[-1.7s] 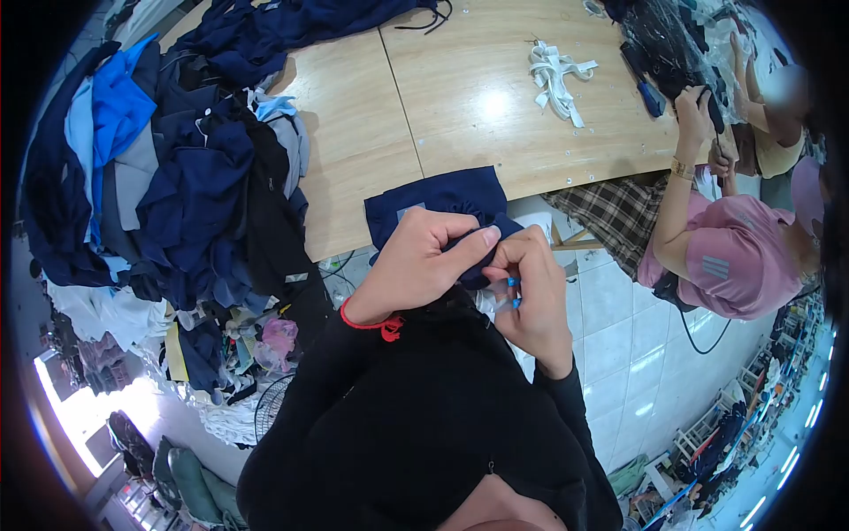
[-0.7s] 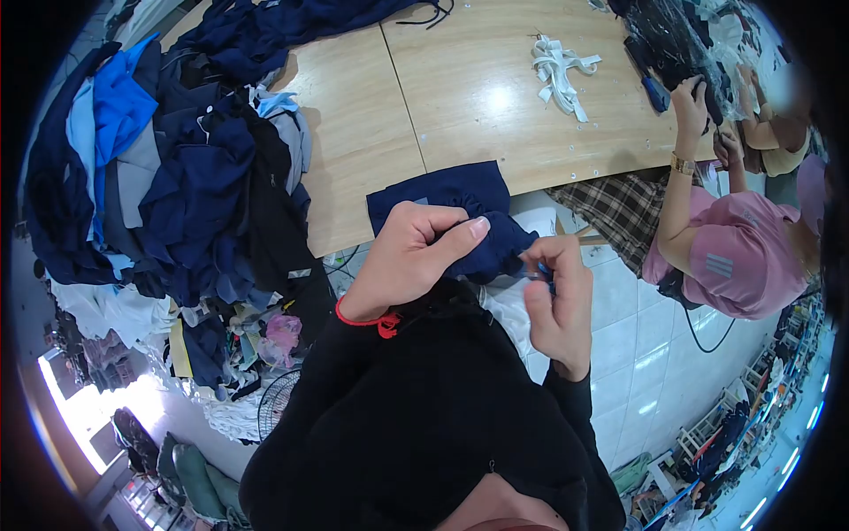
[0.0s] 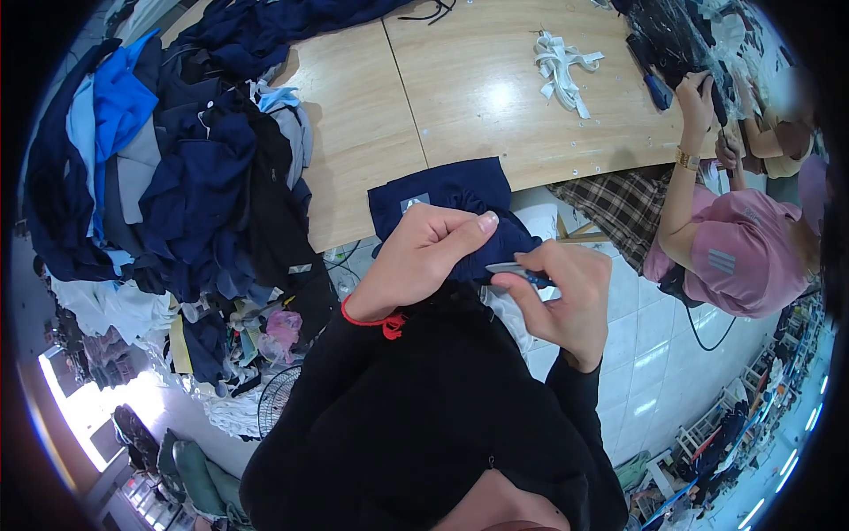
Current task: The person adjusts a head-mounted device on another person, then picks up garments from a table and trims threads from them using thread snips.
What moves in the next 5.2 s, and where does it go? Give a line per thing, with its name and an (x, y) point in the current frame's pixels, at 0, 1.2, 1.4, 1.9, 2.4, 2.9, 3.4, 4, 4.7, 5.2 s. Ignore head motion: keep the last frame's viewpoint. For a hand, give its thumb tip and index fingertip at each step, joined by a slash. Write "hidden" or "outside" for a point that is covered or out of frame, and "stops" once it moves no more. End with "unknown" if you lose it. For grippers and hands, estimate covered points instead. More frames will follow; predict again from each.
navy blue shorts: (454, 206) (632, 37) (440, 60) (424, 121) (421, 106) (421, 106) (421, 106) (464, 123) (448, 128) (451, 130)
blue thread snips: (520, 272) (732, 250) (563, 217) (573, 209) (577, 234) (588, 234) (598, 243) (615, 266) (600, 244) (494, 193)
left hand: (490, 215)/(462, 258) (172, 74)/(171, 36) (312, 160)/(308, 162) (411, 189)/(401, 160) unknown
right hand: (496, 280)/(535, 266) (699, 182)/(725, 189) (529, 194)/(546, 192) (556, 192)/(558, 193) (560, 221)/(550, 226) (572, 218)/(560, 226) (584, 230)/(572, 238) (603, 251)/(587, 258) (592, 223)/(574, 223) (466, 201)/(479, 199)

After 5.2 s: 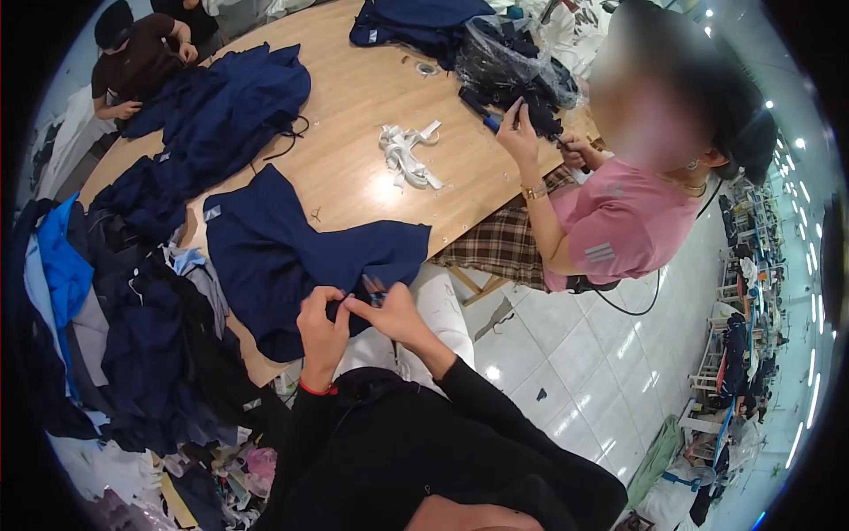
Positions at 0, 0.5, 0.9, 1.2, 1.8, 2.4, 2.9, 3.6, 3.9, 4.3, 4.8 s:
navy blue shorts: (302, 265) (312, 272) (319, 273) (326, 267) (273, 284) (262, 309) (235, 333) (239, 316) (260, 296) (274, 292) (280, 286)
blue thread snips: (374, 291) (406, 291) (391, 301) (399, 299) (395, 295) (420, 272) (391, 294) (396, 291) (415, 286) (419, 309) (423, 283)
left hand: (346, 302)/(338, 298) (326, 301)/(317, 295) (333, 327)/(326, 318) (318, 283)/(315, 284) (290, 310)/(290, 300) (252, 319)/(262, 319) (248, 326)/(249, 326) (286, 330)/(269, 295) (259, 326)/(264, 309) (266, 327)/(261, 307) (304, 321)/(289, 302)
right hand: (353, 307)/(365, 300) (386, 289)/(391, 272) (376, 312)/(383, 292) (390, 291)/(389, 286) (379, 301)/(384, 283) (401, 275)/(391, 267) (374, 310)/(373, 299) (381, 300)/(388, 291) (404, 270)/(405, 273) (414, 275)/(410, 272) (402, 293)/(395, 283)

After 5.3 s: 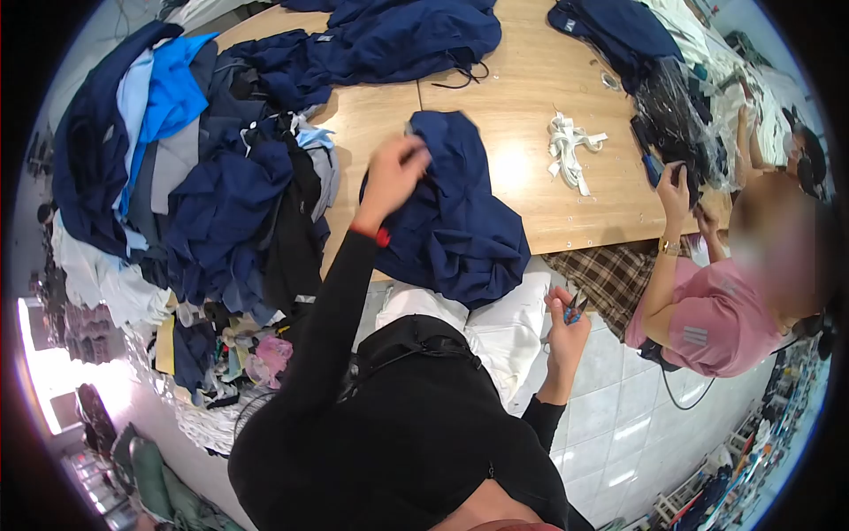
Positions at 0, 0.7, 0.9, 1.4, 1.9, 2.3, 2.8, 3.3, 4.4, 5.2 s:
navy blue shorts: (448, 219) (437, 242) (437, 242) (440, 241) (453, 244) (502, 256) (478, 264) (451, 271) (472, 270) (462, 250)
blue thread snips: (574, 309) (520, 280) (515, 234) (538, 246) (568, 285) (523, 277) hidden hidden hidden (537, 298)
left hand: (425, 157)/(424, 150) (373, 264)/(383, 242) (386, 263)/(398, 241) (373, 274)/(380, 249) (391, 224)/(396, 223) (472, 202)/(483, 212) (441, 260)/(442, 255) (358, 228)/(425, 244) (392, 235)/(448, 234) (470, 266)/(484, 235)
right hand: (556, 300)/(558, 290) (500, 275)/(504, 268) (504, 219)/(511, 214) (528, 230)/(533, 230) (556, 274)/(566, 264) (504, 273)/(507, 262) (538, 285)/(539, 283) (530, 263)/(504, 258) (543, 271)/(530, 272) (507, 276)/(516, 256)

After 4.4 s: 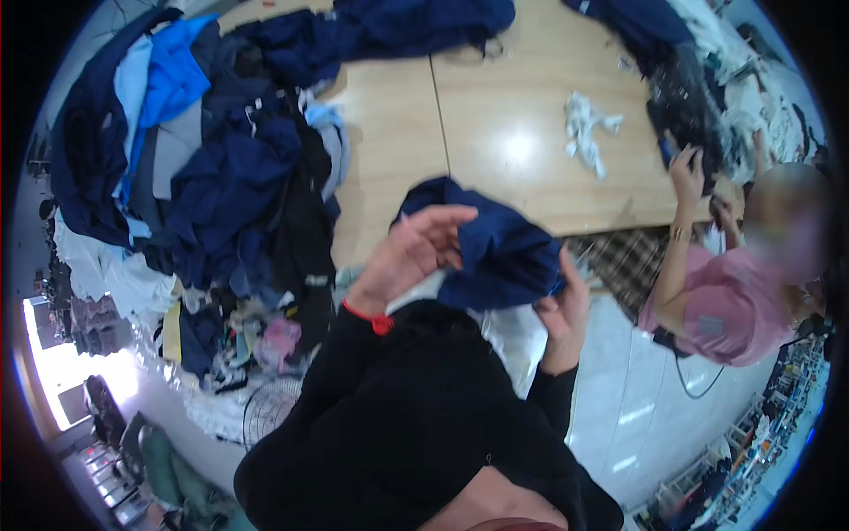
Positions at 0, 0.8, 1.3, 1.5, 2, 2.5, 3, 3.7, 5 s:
navy blue shorts: (494, 250) (479, 225) (480, 223) (476, 216) (479, 219) (476, 217) (488, 189) (193, 144) hidden
blue thread snips: hidden (565, 281) (567, 299) (559, 294) (553, 289) (620, 306) (627, 310) (542, 230) (495, 157)
left hand: (412, 212)/(470, 212) (496, 246)/(510, 213) (490, 262)/(508, 224) (495, 265)/(509, 223) (494, 262)/(511, 222) (433, 180)/(419, 128) (465, 123)/(480, 110) (142, 196)/(123, 147) unknown
right hand: (564, 253)/(551, 253) (534, 257)/(544, 236) (541, 263)/(546, 263) (531, 260)/(542, 249) (522, 258)/(536, 250) (593, 277)/(593, 274) (613, 292)/(621, 279) (533, 234)/(541, 216) (497, 166)/(501, 149)

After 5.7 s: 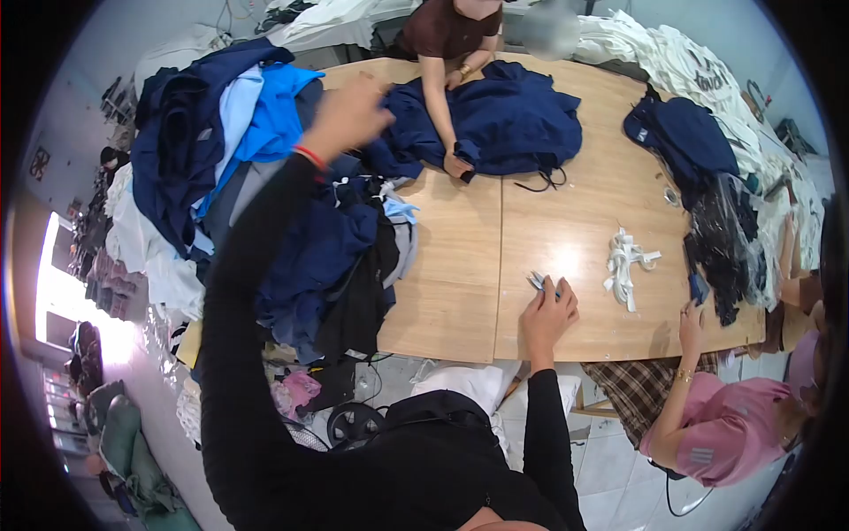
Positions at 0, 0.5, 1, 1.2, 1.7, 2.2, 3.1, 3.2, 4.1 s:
navy blue shorts: (418, 126) (422, 126) (456, 193) (429, 249) (428, 293) (432, 295) (441, 296) (442, 295) (522, 292)
left hand: (384, 116)/(385, 85) (467, 154)/(479, 146) (452, 255)/(448, 235) (441, 315)/(430, 298) (467, 374)/(463, 359) (480, 384)/(470, 363) (490, 402)/(492, 391) (490, 400)/(492, 392) (567, 383)/(574, 380)
right hand: (542, 295)/(550, 279) (544, 293)/(556, 280) (552, 301)/(565, 291) (543, 321)/(555, 306) (467, 382)/(484, 379) (483, 384)/(495, 386) (527, 386)/(527, 386) (531, 384)/(526, 387) (576, 400)/(594, 392)

